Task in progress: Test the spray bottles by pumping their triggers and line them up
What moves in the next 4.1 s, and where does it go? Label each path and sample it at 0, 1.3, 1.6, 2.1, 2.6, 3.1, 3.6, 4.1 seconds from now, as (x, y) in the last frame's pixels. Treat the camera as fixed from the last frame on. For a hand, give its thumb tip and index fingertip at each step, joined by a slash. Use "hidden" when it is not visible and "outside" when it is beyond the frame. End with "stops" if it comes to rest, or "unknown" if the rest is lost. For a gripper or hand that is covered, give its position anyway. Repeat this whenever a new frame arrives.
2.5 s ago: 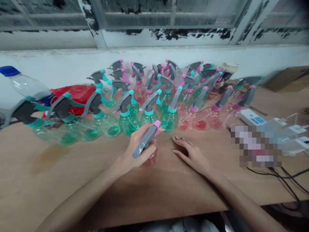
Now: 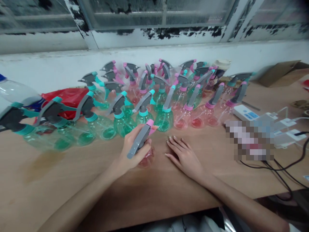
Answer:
left hand: (150, 140)/(155, 135) (146, 146)/(152, 141) (147, 145)/(154, 138) (147, 143)/(151, 143) unknown
right hand: (167, 155)/(166, 143) (168, 155)/(166, 143) (167, 155)/(163, 145) (169, 158)/(163, 148) (170, 153)/(165, 147) (171, 154)/(165, 147) (171, 154)/(165, 148) (167, 167)/(163, 148)

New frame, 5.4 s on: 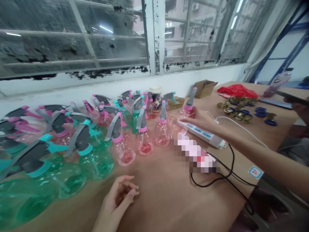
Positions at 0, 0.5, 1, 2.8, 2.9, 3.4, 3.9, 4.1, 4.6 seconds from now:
pink spray bottle: (187, 113) (176, 119) hidden hidden hidden hidden (167, 126) stops
left hand: (132, 187)/(130, 181) (133, 190)/(133, 183) (134, 192)/(135, 185) unknown
right hand: (179, 119)/(185, 113) (171, 124)/(176, 117) unknown

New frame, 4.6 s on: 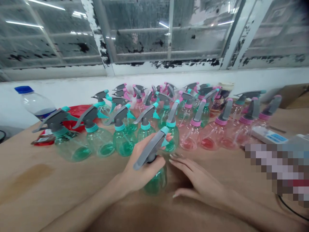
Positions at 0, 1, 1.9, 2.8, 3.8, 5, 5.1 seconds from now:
left hand: (163, 157)/(171, 144) (160, 154)/(169, 142) (162, 154)/(169, 140) (160, 157)/(168, 144) (159, 155)/(167, 142) (161, 155)/(166, 148) (161, 155)/(165, 154)
right hand: (175, 197)/(169, 163) (180, 183)/(172, 168) stops

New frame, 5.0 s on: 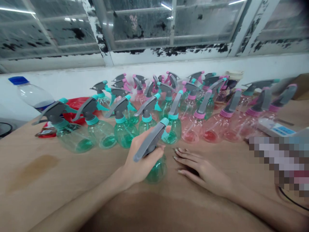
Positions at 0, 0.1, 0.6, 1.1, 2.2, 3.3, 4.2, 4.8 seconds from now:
green spray bottle: (154, 157) (154, 157) (155, 156) (154, 158) (154, 157) (154, 158) (45, 194) (30, 152)
left hand: (162, 147)/(168, 141) (162, 148)/(166, 147) (165, 147)/(169, 137) (163, 148)/(166, 143) (163, 147)/(167, 144) (167, 148)/(167, 133) (47, 190)/(46, 179) (31, 145)/(35, 139)
right hand: (182, 173)/(173, 159) (182, 173)/(173, 159) (182, 173)/(173, 159) (182, 173)/(173, 159) (182, 173)/(174, 160) (182, 173)/(174, 159) (143, 177)/(141, 166) (112, 200)/(112, 196)

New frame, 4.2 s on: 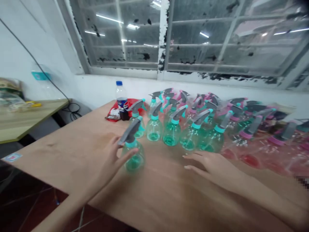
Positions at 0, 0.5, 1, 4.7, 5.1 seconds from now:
green spray bottle: (132, 150) (107, 123) (109, 119) (142, 114) (142, 114)
green spray bottle: (137, 119) (137, 119) (137, 119) (197, 147) (195, 147)
left hand: (136, 147)/(131, 141) (116, 119)/(116, 117) (111, 117)/(108, 113) (210, 142)/(219, 132) (209, 142)/(215, 132)
right hand: (189, 166)/(184, 158) (161, 174)/(158, 173) (151, 152)/(148, 143) (229, 175)/(220, 167) (211, 165)/(204, 166)

